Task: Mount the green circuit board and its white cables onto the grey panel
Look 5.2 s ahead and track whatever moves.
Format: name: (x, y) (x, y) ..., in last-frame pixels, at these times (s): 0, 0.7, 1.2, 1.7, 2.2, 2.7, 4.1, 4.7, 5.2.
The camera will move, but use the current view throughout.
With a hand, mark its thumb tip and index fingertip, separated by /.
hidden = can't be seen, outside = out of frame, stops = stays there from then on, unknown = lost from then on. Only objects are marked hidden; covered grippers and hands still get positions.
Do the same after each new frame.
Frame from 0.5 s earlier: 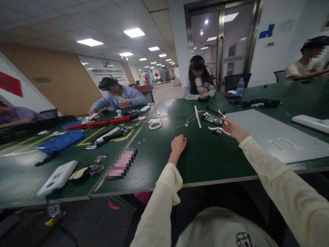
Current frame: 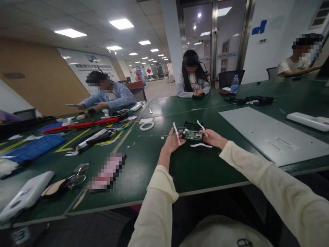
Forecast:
green circuit board with black bracket and white cables: (193, 134) (192, 128) (192, 127) (196, 128) (196, 130) (196, 132) (198, 131) (196, 132) (193, 130)
left hand: (174, 128)/(183, 131) (175, 134)/(181, 132) (182, 134)/(182, 133) (180, 130)/(183, 131) (180, 129)/(184, 129) (176, 127)/(181, 129) (193, 132)/(193, 133) (188, 131)/(191, 132) (186, 129)/(188, 131)
right hand: (200, 132)/(201, 130) (200, 129)/(201, 127) (201, 129)/(202, 128) (204, 129)/(204, 127) (204, 130)/(204, 128) (204, 130)/(203, 128) (204, 130)/(205, 128) (222, 121)/(223, 118) (226, 127)/(231, 125)

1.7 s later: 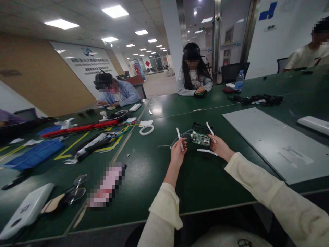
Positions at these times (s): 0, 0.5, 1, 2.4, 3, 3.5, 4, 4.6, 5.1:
grey metal panel: (275, 139) (275, 139) (275, 139) (275, 139) (275, 139) (277, 141) (244, 150) (221, 152) (215, 153)
left hand: (183, 138)/(185, 139) (183, 137)/(187, 137) (179, 135)/(184, 138) (197, 142)/(196, 141) (192, 140)/(194, 140) (189, 138)/(191, 138) (187, 135)/(191, 136) (189, 136)/(192, 137) (192, 137)/(195, 138)
right hand: (208, 137)/(208, 135) (209, 138)/(208, 136) (208, 138)/(207, 137) (209, 138)/(209, 137) (228, 127)/(229, 124) (231, 133)/(236, 129) (206, 154)/(207, 142) (230, 140)/(232, 137) (230, 137)/(230, 130)

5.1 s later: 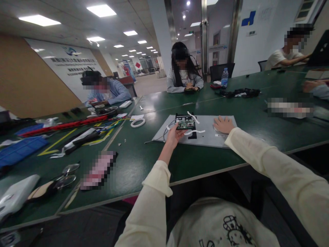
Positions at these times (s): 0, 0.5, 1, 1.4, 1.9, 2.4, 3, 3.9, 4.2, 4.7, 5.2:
green circuit board with black bracket and white cables: (186, 123) (186, 126) (186, 127) (186, 130) (186, 131) stops
grey metal panel: (196, 130) (189, 132) (185, 141) stops
left hand: (178, 123)/(182, 124) (180, 124)/(183, 126) (180, 129)/(180, 134) (180, 128)/(180, 131) (179, 130)/(179, 123) (185, 140)/(185, 132) (184, 140)/(184, 132) (181, 132)/(185, 130) (183, 128)/(186, 124) (183, 129)/(185, 126) (183, 128)/(184, 123)
right hand: (214, 124)/(215, 119) (207, 124)/(207, 118) (204, 125)/(204, 119) (203, 125)/(203, 119) (203, 126)/(202, 120) (202, 127)/(200, 121) (202, 128)/(200, 122) (192, 128)/(192, 127) (193, 132)/(192, 129) (194, 129)/(191, 126) (193, 126)/(192, 124)

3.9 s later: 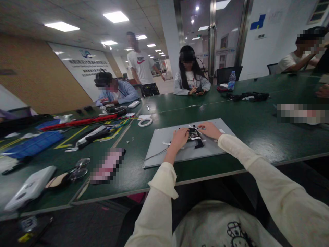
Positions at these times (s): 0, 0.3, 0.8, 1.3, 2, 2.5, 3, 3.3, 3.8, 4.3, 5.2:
left hand: (187, 132)/(191, 130) (189, 128)/(192, 125) (189, 129)/(191, 127) (189, 129)/(190, 124) (189, 129)/(184, 119) (188, 129)/(189, 122) (189, 130)/(193, 128) (189, 130)/(193, 128) (189, 130)/(191, 126) (190, 124)/(188, 125) (196, 131)/(195, 130)
right hand: (198, 129)/(197, 128) (199, 133)/(198, 130) (200, 130)/(197, 127) (199, 127)/(198, 125) (197, 124)/(195, 119) (201, 130)/(197, 125) (201, 129)/(199, 127) (201, 130)/(199, 128) (202, 130)/(201, 130) (199, 133)/(200, 134) (200, 132)/(203, 137)

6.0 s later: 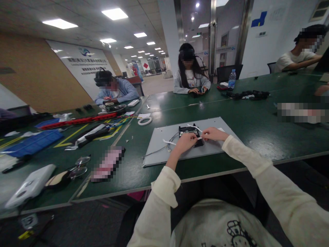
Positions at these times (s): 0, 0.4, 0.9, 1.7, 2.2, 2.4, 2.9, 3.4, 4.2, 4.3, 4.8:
left hand: (197, 139)/(197, 141) (196, 140)/(197, 138) (192, 141)/(193, 138) (167, 137)/(164, 137) (165, 140)/(166, 141) (165, 139)/(165, 139) (164, 132)/(163, 132) (162, 132)/(161, 133) (162, 134)/(161, 128) (165, 135)/(162, 128) (168, 143)/(169, 140)
right hand: (201, 136)/(204, 141) (203, 137)/(205, 140) (209, 136)/(212, 137) (200, 137)/(199, 136) (200, 138)/(197, 137) (201, 138)/(197, 137) (183, 138)/(178, 130) (175, 144)/(168, 140) (176, 146)/(171, 148) (176, 144)/(172, 145) (176, 137)/(172, 138)

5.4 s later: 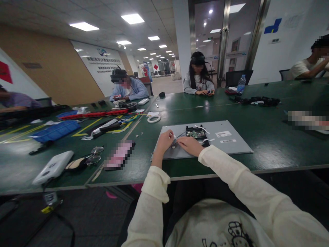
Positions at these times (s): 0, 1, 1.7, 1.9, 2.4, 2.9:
green circuit board with black bracket and white cables: (196, 134) (195, 134) (195, 134) (195, 134) (195, 134) (210, 126)
grey metal panel: (200, 139) (200, 139) (200, 139) (200, 139) (200, 139) (217, 134)
left hand: (172, 136)/(175, 135) (177, 139)/(179, 133) (174, 137)/(176, 128) (174, 137)/(175, 128) (173, 134)/(173, 126) (171, 133)/(171, 127)
right hand: (179, 143)/(176, 145) (177, 160)/(177, 152) (184, 159)/(178, 147) (184, 159)/(178, 148) (184, 158)/(177, 150) (190, 137)/(189, 131)

